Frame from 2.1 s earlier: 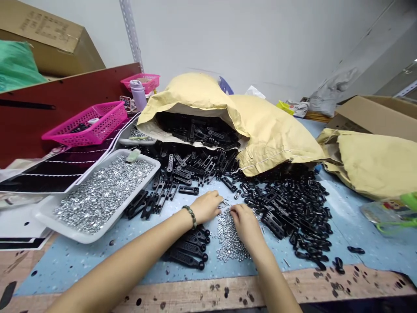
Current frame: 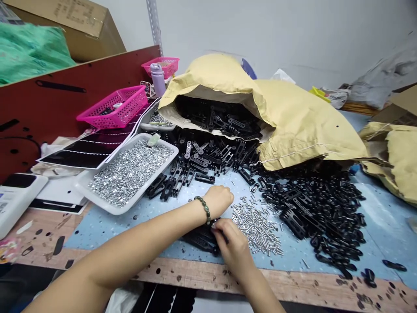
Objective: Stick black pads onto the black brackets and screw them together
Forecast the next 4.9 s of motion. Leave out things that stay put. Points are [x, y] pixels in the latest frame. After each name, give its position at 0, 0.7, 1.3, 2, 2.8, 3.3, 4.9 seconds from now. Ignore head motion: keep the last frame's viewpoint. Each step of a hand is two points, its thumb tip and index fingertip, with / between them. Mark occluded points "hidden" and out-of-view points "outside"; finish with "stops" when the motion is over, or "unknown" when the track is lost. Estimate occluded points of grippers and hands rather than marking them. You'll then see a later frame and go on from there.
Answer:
green electric screwdriver: outside outside outside outside outside [315, 207] [296, 223]
left hand: [225, 199]/[227, 202] [199, 230]/[207, 233] [202, 247]/[206, 255] [203, 252]/[210, 252] [208, 256]/[211, 205] [209, 255]/[213, 206] [211, 248]/[213, 209]
right hand: [218, 228]/[213, 230] [225, 217]/[217, 211] [223, 232]/[219, 234] [216, 239]/[209, 238] outside/[406, 280] [245, 194]/[249, 189] [227, 217]/[228, 213]

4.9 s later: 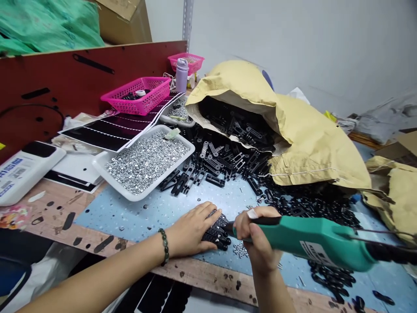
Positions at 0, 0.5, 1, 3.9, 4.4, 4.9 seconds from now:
green electric screwdriver: [309, 240] [313, 249] [338, 284] hidden outside hidden
white sheet of black adhesive pads: [176, 297] [176, 297] [176, 297] [176, 297] [176, 297] outside
left hand: [216, 249]/[224, 212] [216, 250]/[224, 212] [216, 250]/[223, 212] [214, 247]/[223, 215] [206, 290]/[213, 243] [175, 299]/[168, 285]
right hand: [254, 223]/[254, 219] [247, 224]/[246, 221] [278, 262]/[274, 248] unknown

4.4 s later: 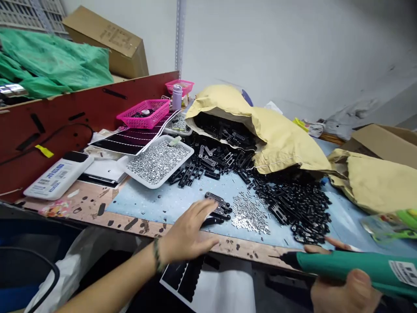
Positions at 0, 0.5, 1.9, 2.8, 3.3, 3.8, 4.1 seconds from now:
green electric screwdriver: [358, 270] [331, 261] stops
white sheet of black adhesive pads: [205, 283] [212, 292] [198, 312] [199, 274] stops
left hand: [213, 239]/[215, 207] [189, 269]/[182, 261] [204, 261]/[210, 254] [195, 232]/[203, 220] [195, 232]/[204, 221] [197, 231]/[205, 220] [199, 232]/[206, 219]
right hand: [347, 262]/[345, 248] [294, 304]/[305, 297] [201, 265]/[212, 245] [215, 213]/[216, 222] [215, 210]/[216, 221] [212, 212]/[214, 223] [216, 211]/[224, 214]

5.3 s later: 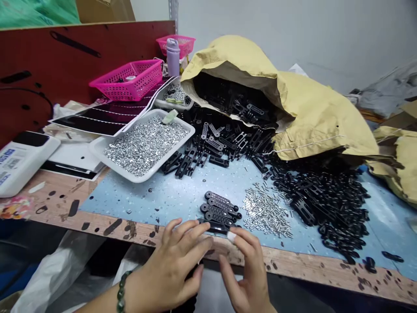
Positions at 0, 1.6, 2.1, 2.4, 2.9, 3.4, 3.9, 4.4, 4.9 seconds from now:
white sheet of black adhesive pads: [203, 294] [203, 294] [197, 295] [203, 308] [214, 311] [203, 311] [197, 278] stops
small strip of black pads: hidden hidden hidden hidden hidden outside [203, 288] [191, 258] [197, 240]
left hand: [201, 259]/[216, 241] [206, 241]/[216, 223] [164, 293]/[161, 274] outside/[191, 308] outside/[219, 307] outside/[186, 300] [206, 275]/[223, 270] [204, 249]/[208, 224] [189, 228]/[212, 214]
right hand: [224, 254]/[222, 238] [231, 216]/[243, 210] unknown

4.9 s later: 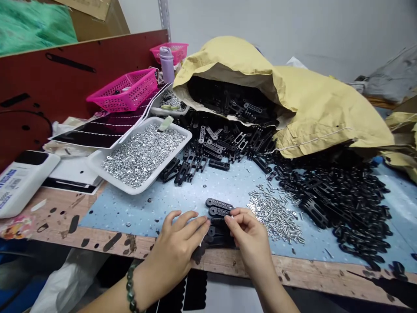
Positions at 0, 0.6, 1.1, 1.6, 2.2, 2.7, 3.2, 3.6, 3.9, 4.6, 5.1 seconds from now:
bunch of black brackets: [220, 223] [220, 223] [220, 223] [220, 223] [220, 223] [220, 223] [220, 223] [220, 223] [220, 223] [226, 224] [230, 224]
small strip of black pads: [198, 253] [199, 256] [201, 248] [204, 241] [208, 234] [204, 232] [200, 231] [201, 230] hidden hidden hidden
left hand: [190, 239]/[213, 223] [190, 238]/[214, 225] [198, 234]/[216, 222] [202, 223]/[216, 208] [206, 229]/[223, 215] [197, 212]/[210, 195] [199, 222]/[215, 206] [202, 224]/[216, 207] [209, 228]/[219, 203] [216, 237]/[228, 205] [225, 241]/[230, 204]

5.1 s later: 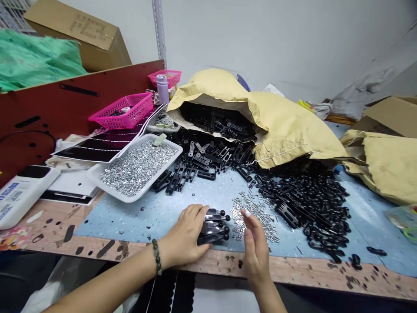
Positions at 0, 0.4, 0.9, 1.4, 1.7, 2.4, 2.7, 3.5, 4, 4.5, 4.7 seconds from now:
bunch of black brackets: [214, 227] [196, 252] [195, 232] [197, 231] [199, 233] [200, 229] stops
white sheet of black adhesive pads: [195, 294] [195, 294] [195, 294] [195, 294] [195, 294] [195, 294] [195, 294] [195, 294] [195, 294] [195, 294] outside
small strip of black pads: hidden hidden [158, 222] [165, 244] [169, 259] [180, 297] [183, 297] hidden hidden hidden hidden
left hand: [209, 241]/[213, 208] [198, 229]/[208, 250] [163, 233]/[180, 227] [180, 217]/[186, 203] [190, 214]/[190, 216] [193, 277]/[201, 257] [192, 279]/[202, 256] [194, 268]/[202, 244] [192, 267]/[203, 245] [156, 307]/[160, 284] [167, 299]/[161, 294]
right hand: [246, 231]/[244, 212] [210, 216]/[201, 219] [206, 207]/[206, 206] [224, 227]/[222, 220] [227, 231]/[226, 232] [210, 239]/[208, 243] [211, 239]/[212, 237] [208, 230]/[206, 235] [207, 230]/[205, 235] [212, 259]/[217, 258] outside/[198, 308]

